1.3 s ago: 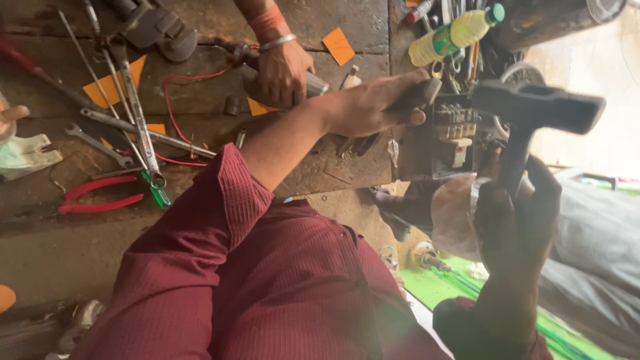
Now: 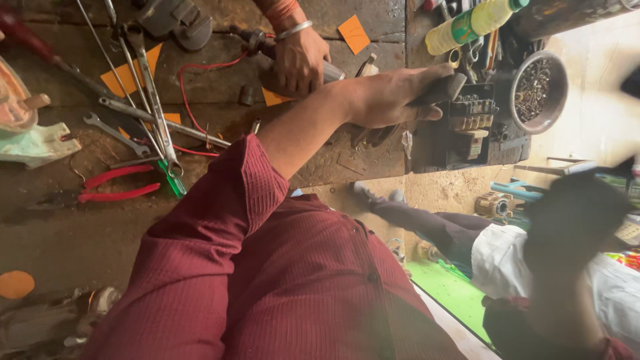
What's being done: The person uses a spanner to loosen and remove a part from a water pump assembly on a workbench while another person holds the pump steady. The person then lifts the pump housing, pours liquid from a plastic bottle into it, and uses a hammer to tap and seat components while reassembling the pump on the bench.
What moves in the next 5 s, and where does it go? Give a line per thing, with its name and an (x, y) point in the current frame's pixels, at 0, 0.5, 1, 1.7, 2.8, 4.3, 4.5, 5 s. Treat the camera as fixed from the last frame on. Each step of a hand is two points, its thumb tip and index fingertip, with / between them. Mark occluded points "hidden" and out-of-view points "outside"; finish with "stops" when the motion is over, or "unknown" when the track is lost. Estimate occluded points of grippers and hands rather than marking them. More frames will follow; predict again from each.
hammer: (628, 110) (579, 136) (458, 113) (403, 130) (409, 130) (380, 143) (380, 135) (387, 127)
flat metal bar: (438, 91) (432, 97) (322, 101) (214, 106) stops
pump rotor and housing assembly: (346, 84) (346, 84) (346, 84) (346, 84) (350, 91) (391, 105) (371, 102) (333, 91)
left hand: (434, 116)/(453, 76) (435, 119)/(446, 85) (449, 166)/(474, 144) (248, 147)/(261, 136) (350, 55)/(340, 55) (378, 67)/(358, 56) (356, 67)/(339, 58) (313, 61)/(303, 59)
right hand: (525, 177)/(557, 153) (543, 185)/(571, 165) (453, 178)/(467, 157) (401, 153)/(410, 128) (409, 159)/(413, 147) (369, 168)/(357, 167) (375, 159)/(361, 162) (385, 148)/(372, 149)

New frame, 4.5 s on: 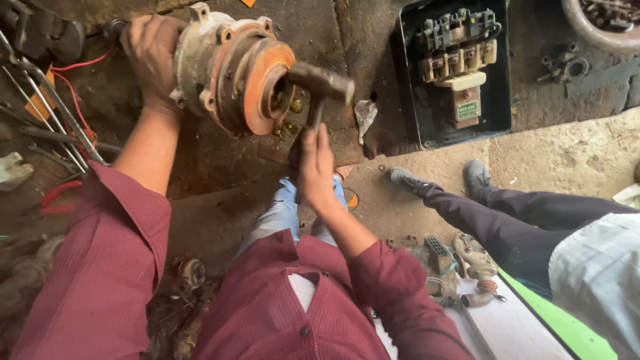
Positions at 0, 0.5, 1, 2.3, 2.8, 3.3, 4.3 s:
hammer: (315, 105) (313, 94) (308, 136) (385, 77) (357, 96) stops
pump rotor and housing assembly: (212, 70) (210, 64) (204, 68) (215, 61) (221, 61) (227, 64) (216, 59)
left hand: (208, 22)/(197, 16) (195, 29)/(191, 30) (202, 27)/(190, 34) (206, 29)/(199, 30) (211, 27)/(209, 28) (226, 30)/(218, 32) (212, 58)/(212, 25)
right hand: (320, 140)/(310, 144) (326, 123)/(313, 127) (301, 167)/(296, 172) (378, 118)/(396, 97) (252, 135)/(315, 54) (234, 129)/(300, 56) (255, 157)/(293, 58)

